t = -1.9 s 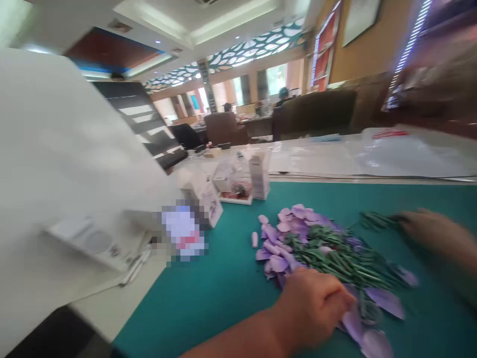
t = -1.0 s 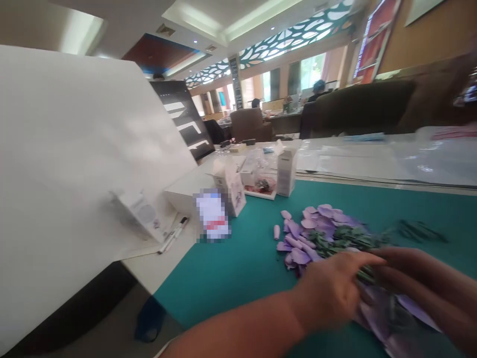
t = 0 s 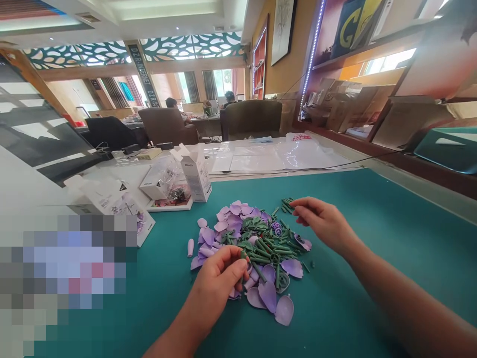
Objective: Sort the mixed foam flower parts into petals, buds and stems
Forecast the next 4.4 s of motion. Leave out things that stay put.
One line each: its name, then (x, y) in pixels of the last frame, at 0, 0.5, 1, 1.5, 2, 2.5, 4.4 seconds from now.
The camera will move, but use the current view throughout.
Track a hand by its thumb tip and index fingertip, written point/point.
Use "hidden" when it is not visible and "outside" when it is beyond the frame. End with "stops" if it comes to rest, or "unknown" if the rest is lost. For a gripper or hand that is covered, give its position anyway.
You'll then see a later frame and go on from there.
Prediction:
green foam stem: (256, 267) (255, 268) (264, 273) (306, 197) hidden hidden hidden
left hand: (246, 258)/(247, 264) (244, 264)/(245, 269) (264, 285)/(257, 250) (289, 319)/(289, 296) (281, 302)/(283, 305) (274, 302)/(274, 308) (287, 328)/(275, 317)
right hand: (294, 206)/(288, 208) (280, 222)/(273, 226) (272, 276)/(263, 269) (310, 199)/(309, 199) (284, 204)/(279, 204) (296, 200)/(295, 201) unknown

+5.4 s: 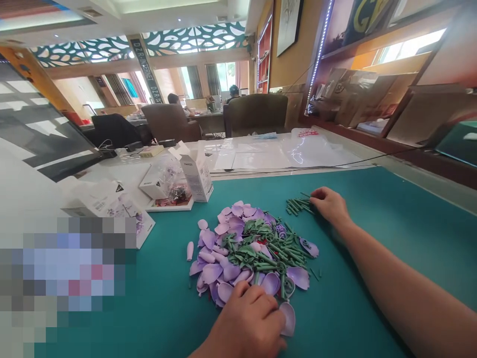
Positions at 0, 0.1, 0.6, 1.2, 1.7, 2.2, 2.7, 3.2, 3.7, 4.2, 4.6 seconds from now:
green foam stem: hidden hidden hidden hidden (288, 246) (310, 202) (309, 202) (324, 211) (324, 211) hidden hidden
green foam stem: hidden hidden hidden hidden hidden hidden hidden hidden (291, 251) (304, 208) (311, 203)
left hand: (283, 339)/(279, 323) (283, 341)/(280, 325) (282, 345)/(284, 329) (286, 346)/(284, 333) (286, 345)/(285, 334) (286, 346)/(287, 333) (283, 343)/(283, 331) (284, 342)/(287, 333) (285, 345)/(284, 333) (286, 345)/(280, 330) (284, 340)/(277, 330)
right hand: (312, 195)/(313, 191) (311, 196)/(311, 194) (294, 228)/(291, 231) (297, 252)/(293, 252) (297, 252)/(291, 252) (310, 208)/(305, 204) (309, 206)/(307, 204) (305, 245)/(303, 249) (298, 254)/(295, 255) (308, 216)/(305, 218) (310, 206)/(309, 207)

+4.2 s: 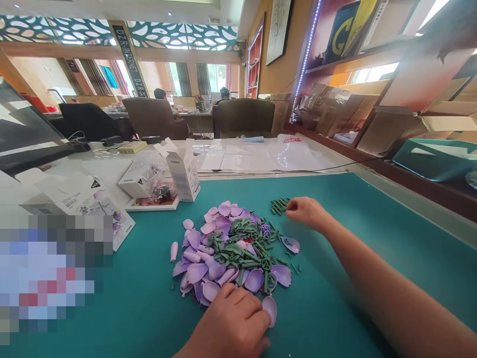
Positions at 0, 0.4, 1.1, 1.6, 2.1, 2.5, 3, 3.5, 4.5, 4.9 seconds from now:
green foam stem: hidden hidden hidden hidden (257, 214) (291, 199) (296, 205) hidden hidden hidden
green foam stem: hidden hidden hidden hidden hidden hidden hidden (261, 245) (297, 207) (303, 213)
right hand: (290, 217)/(288, 218) (292, 208)/(291, 209) (279, 205)/(278, 208) (280, 203)/(280, 206) (261, 218)/(260, 218) (290, 201)/(290, 203) (296, 205)/(295, 206) (265, 245)/(268, 248) (298, 207)/(299, 210) (260, 251)/(261, 255)

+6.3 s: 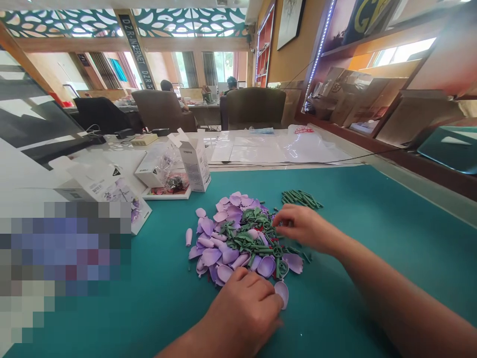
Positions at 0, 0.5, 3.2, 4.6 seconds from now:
left hand: (279, 322)/(277, 308) (280, 325)/(278, 310) (60, 258)/(66, 258) (237, 248)/(234, 261)
right hand: (281, 226)/(277, 229) (271, 250)/(266, 249) unknown

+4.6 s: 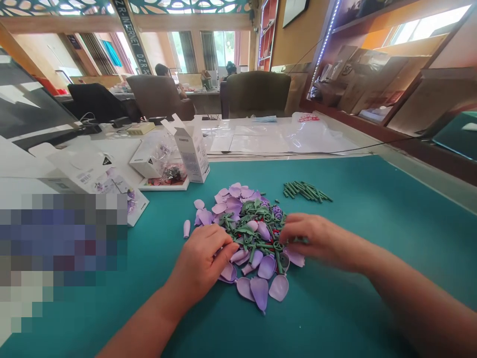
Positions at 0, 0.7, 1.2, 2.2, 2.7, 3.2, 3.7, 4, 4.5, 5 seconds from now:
green foam stem: hidden hidden hidden (252, 255) (251, 250) (300, 190) (320, 189) (310, 187) hidden hidden
left hand: (235, 242)/(231, 256) (250, 261)/(254, 264) (244, 258)/(245, 267) (241, 256)/(245, 263) (240, 256)/(242, 255) (239, 249)/(238, 238) (243, 252)/(246, 257) (244, 256)/(249, 263) (251, 267)/(250, 278) (222, 234)/(219, 249)
right hand: (289, 238)/(285, 246) (277, 254)/(282, 263) (279, 243)/(273, 246) (268, 246)/(267, 249) (265, 250)/(267, 252) (298, 196)/(301, 198) (323, 187)/(319, 186) (311, 185)/(307, 182) (265, 208)/(263, 210) (263, 215)/(265, 216)

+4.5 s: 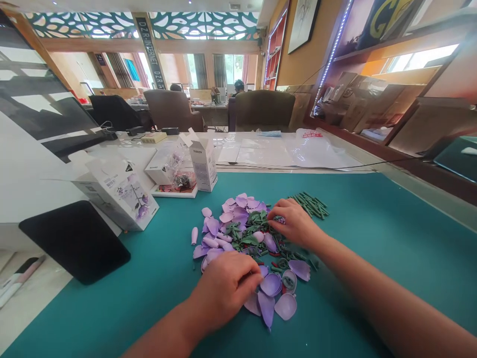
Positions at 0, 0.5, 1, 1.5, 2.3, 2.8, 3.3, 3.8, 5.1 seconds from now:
green foam stem: hidden hidden hidden hidden hidden hidden hidden (228, 236) (306, 196)
left hand: (260, 276)/(258, 287) (233, 241)/(229, 256) (231, 236)/(229, 249) (233, 238)/(230, 252) (233, 237)/(237, 237) (222, 236)/(228, 237) (226, 268)/(227, 261) (223, 272)/(228, 269) (239, 249)/(240, 239)
right hand: (271, 219)/(270, 221) (270, 226)/(271, 227) (273, 227)/(268, 228) (264, 226)/(262, 228) (252, 221)/(251, 222) (239, 228)/(235, 232) (234, 240)/(232, 235) (238, 237)/(235, 237) (304, 206)/(307, 203)

